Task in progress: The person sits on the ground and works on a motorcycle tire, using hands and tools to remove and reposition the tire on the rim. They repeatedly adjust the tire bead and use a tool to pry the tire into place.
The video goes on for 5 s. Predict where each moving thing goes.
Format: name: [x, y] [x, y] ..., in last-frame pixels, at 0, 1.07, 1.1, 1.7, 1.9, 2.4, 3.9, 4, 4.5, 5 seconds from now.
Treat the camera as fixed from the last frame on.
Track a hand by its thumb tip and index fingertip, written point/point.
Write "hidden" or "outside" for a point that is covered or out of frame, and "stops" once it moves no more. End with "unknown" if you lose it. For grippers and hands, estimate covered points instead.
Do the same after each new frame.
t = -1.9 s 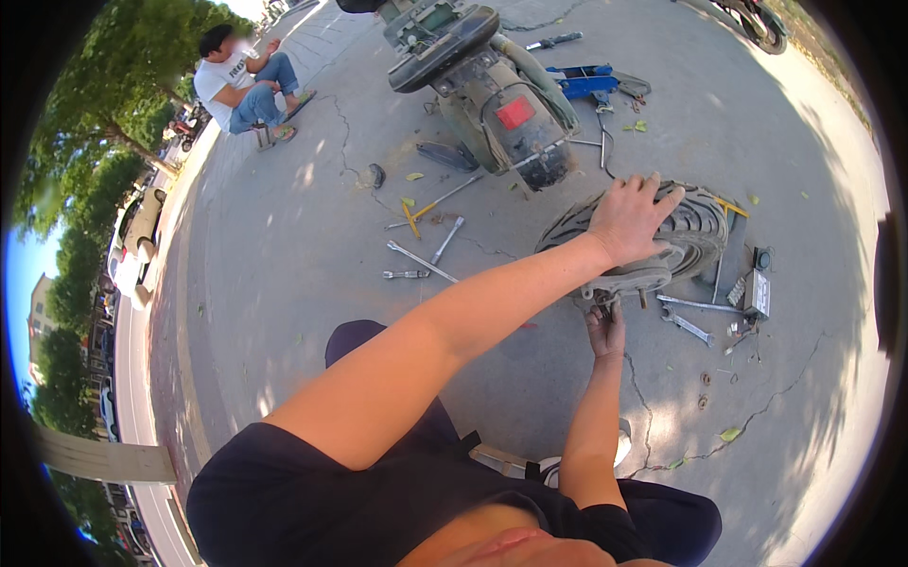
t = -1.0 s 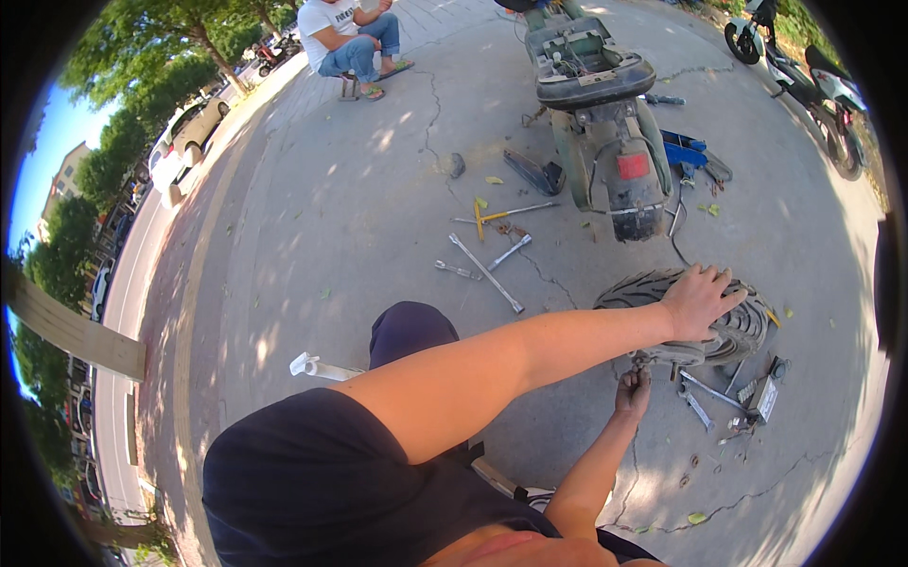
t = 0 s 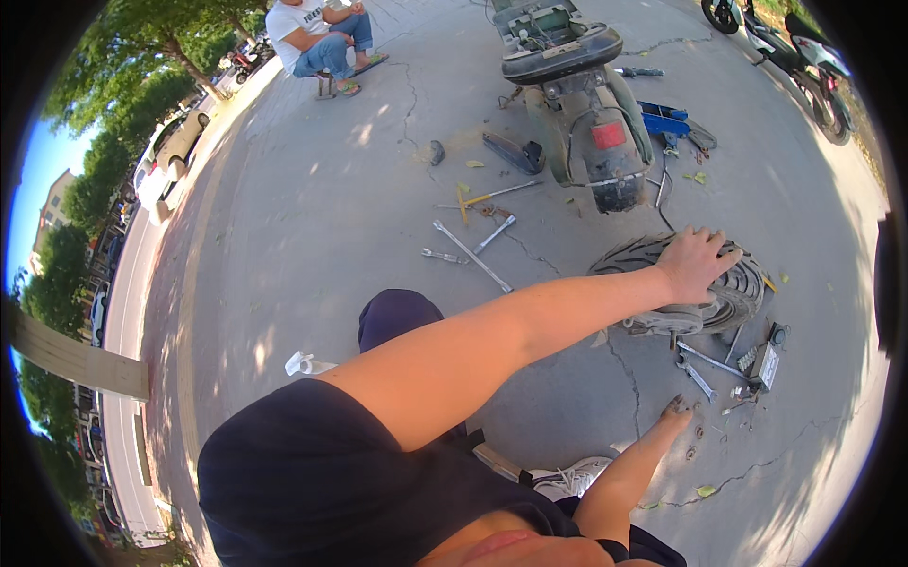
small metal axle fitting: [680, 405] [701, 401] [701, 401] [701, 401] [701, 401] [701, 401] [701, 401] [701, 401] hidden hidden
left hand: [709, 300]/[734, 252] [712, 300]/[740, 256] [704, 298]/[731, 253] [699, 290]/[725, 243] [698, 292]/[724, 246] [701, 293]/[730, 250] [698, 283]/[725, 238] [697, 284]/[724, 241] [697, 288]/[724, 244] [699, 275]/[721, 224]
right hand: [692, 407]/[685, 402] [627, 324]/[634, 321] [621, 323]/[630, 319] [621, 314]/[609, 312] [689, 308]/[669, 299] [658, 337]/[656, 337] [688, 365]/[693, 356] [683, 356]/[688, 349] [653, 308]/[692, 322] [644, 301]/[697, 314]

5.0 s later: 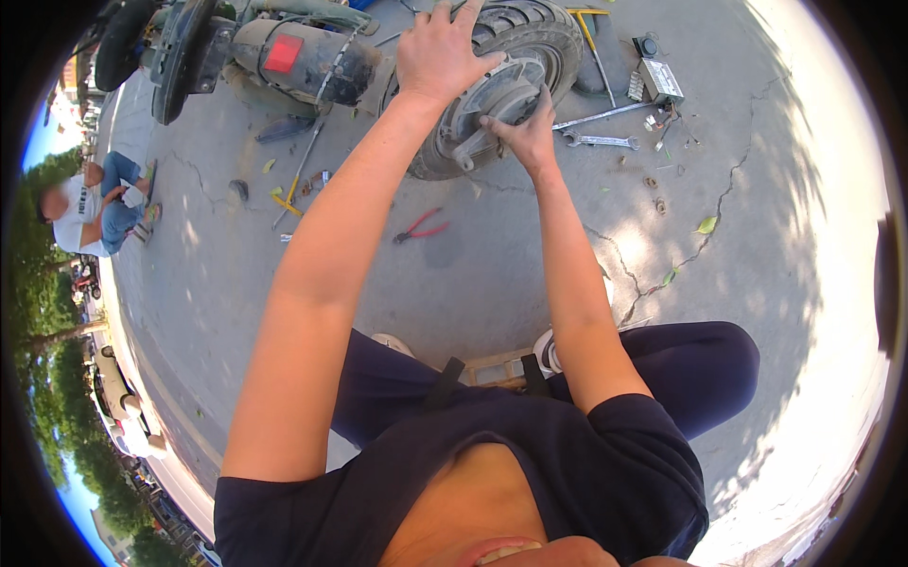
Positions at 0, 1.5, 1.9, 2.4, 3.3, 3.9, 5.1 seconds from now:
scooter wheel with black tire: [485, 91] [512, 91] [515, 92] [513, 98] [482, 103] [480, 108] [497, 109]
round drum brake plate: [497, 113] [728, 195] [746, 205] stops
left hand: [500, 56]/outside [489, 66]/[482, 6] [473, 68]/[468, 8] [486, 86]/[481, 25] [474, 118]/[453, 45] [502, 112]/[483, 37] [466, 73]/[450, 9]
right hand: [480, 123]/[549, 89] [742, 203]/[736, 194] [745, 220]/[741, 208] [702, 191]/[700, 193] [647, 118]/[646, 119] [839, 159]/[815, 152] [670, 244]/[683, 243]

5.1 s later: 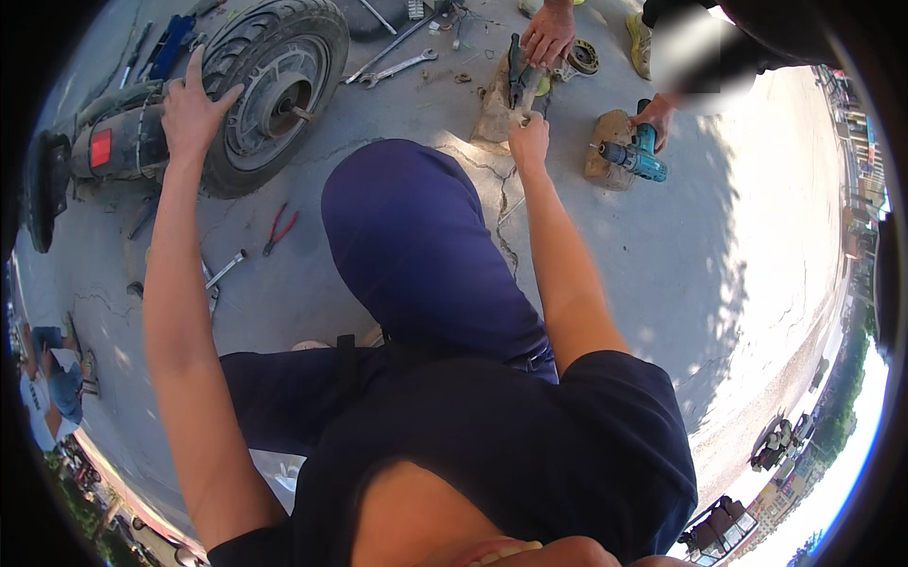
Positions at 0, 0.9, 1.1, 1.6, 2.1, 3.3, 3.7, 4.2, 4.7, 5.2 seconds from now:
scooter wheel with black tire: [272, 96] [273, 87] [282, 87] [264, 93] [258, 92] [267, 94] [262, 100] [260, 103] [245, 103] [252, 119]
green-handled pliers: [519, 74] [543, 81] [568, 100] [552, 108] stops
long flat wooden block: [498, 108] [498, 108] [498, 108] [507, 105] [455, 94] [332, 244] stops
short thick wooden block: [611, 150] [611, 150] [611, 150] [611, 150] [611, 150] [603, 141] [612, 138] [514, 73] [404, 140] [460, 172]
left hand: [235, 84]/[200, 46] [228, 91]/[194, 52] [235, 87]/[201, 46] [241, 92]/[206, 51] [247, 82]/[211, 40] [226, 94]/[193, 53] [235, 95]/[193, 58] [261, 73]/[226, 36] [248, 67]/[224, 34] [244, 83]/[200, 48]
right hand: [509, 121]/[523, 115] [526, 84]/[542, 97] [543, 97]/[570, 110] [492, 92]/[541, 78] [462, 113]/[445, 63] [593, 125]/[634, 112] [603, 149]/[641, 136] [528, 70]/[548, 27] [420, 149]/[442, 91] [457, 175]/[504, 139]

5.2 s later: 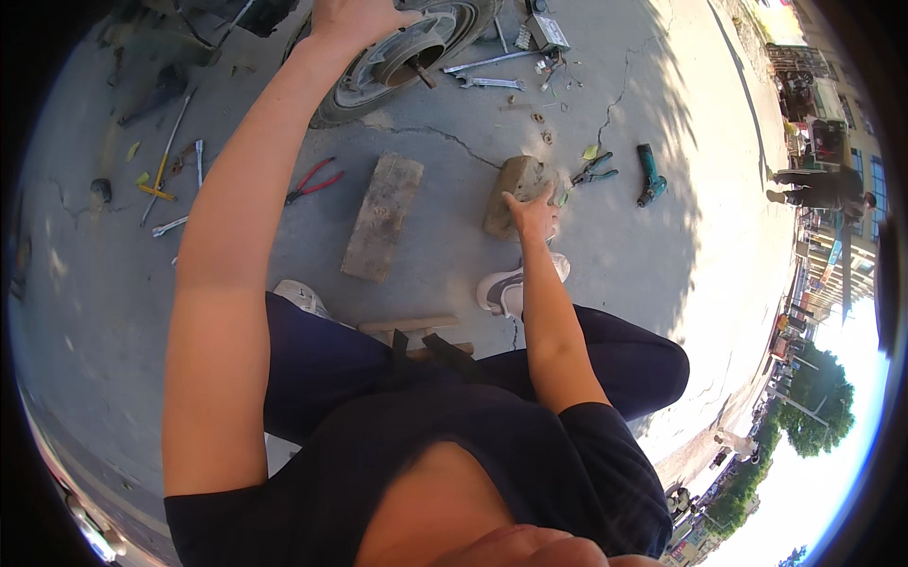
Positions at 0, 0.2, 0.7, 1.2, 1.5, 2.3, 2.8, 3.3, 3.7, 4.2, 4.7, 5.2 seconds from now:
scooter wheel with black tire: [400, 51] [401, 49] [423, 58] [420, 56] [419, 65] [425, 131] [426, 139] [425, 139] [454, 104] [494, 83] [470, 76] [450, 96]
long flat wooden block: [383, 217] [383, 217] [382, 216] [404, 234] stops
short thick wooden block: [524, 198] [531, 212] [548, 227] stops
left hand: [420, 12]/outside [422, 17]/outside [438, 31]/outside [424, 44]/outside [383, 70]/outside [461, 179]/[502, 144] [499, 214]/[511, 154] [431, 206]/[476, 175] [437, 152]/[481, 92] [493, 56]/outside [452, 46]/outside [409, 147]/[443, 69]
right hand: [503, 198]/[552, 184] [501, 211]/[544, 188] [349, 219]/[407, 193] [450, 108]/[457, 109] [530, 50]/[508, 55] [547, 104]/[518, 93] [547, 119]/[521, 105] [543, 118]/[518, 104] [544, 82]/[514, 67] [462, 137]/[450, 133] [493, 104]/[472, 107] [529, 55]/[508, 61]

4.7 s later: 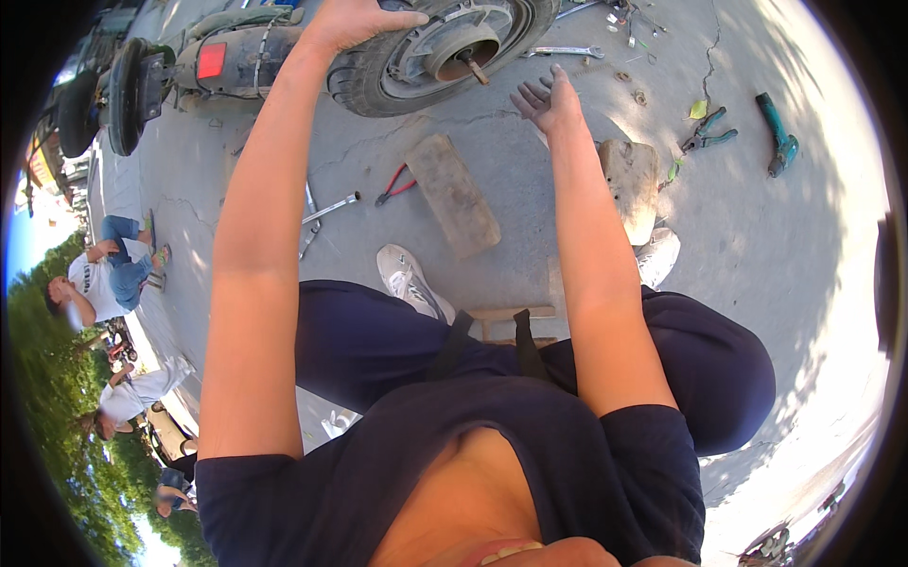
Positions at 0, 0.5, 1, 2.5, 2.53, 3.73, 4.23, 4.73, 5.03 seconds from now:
scooter wheel with black tire: [445, 40] [450, 70] [476, 127] [509, 133] [506, 133] [512, 149] stops
left hand: [420, 21]/outside [418, 127]/[393, 47] [510, 202]/[508, 150] [413, 119]/[424, 128] [413, 116]/[423, 125] [425, 81]/[394, 81] [393, 19]/[353, 14] [293, 140]/[285, 140] [278, 113]/[281, 123]
right hand: [550, 67]/[540, 77] [551, 1]/[537, 16] [593, 37]/[575, 47] [623, 88]/[614, 100] [623, 88]/[615, 100] outside [680, 83]/[684, 80] [478, 85]/[484, 81] [512, 73]/[518, 69]

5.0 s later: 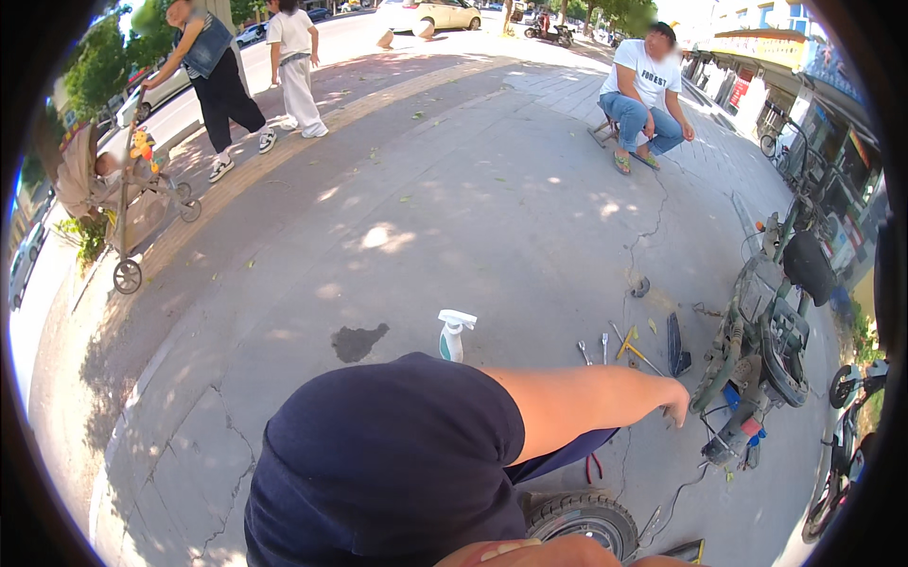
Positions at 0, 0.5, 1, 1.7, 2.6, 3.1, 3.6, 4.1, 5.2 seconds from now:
left hand: [674, 430]/[668, 417] [660, 451]/[654, 440] [637, 490]/[640, 483] outside outside outside outside outside outside
right hand: [602, 561]/[603, 563] outside outside outside outside outside outside outside outside

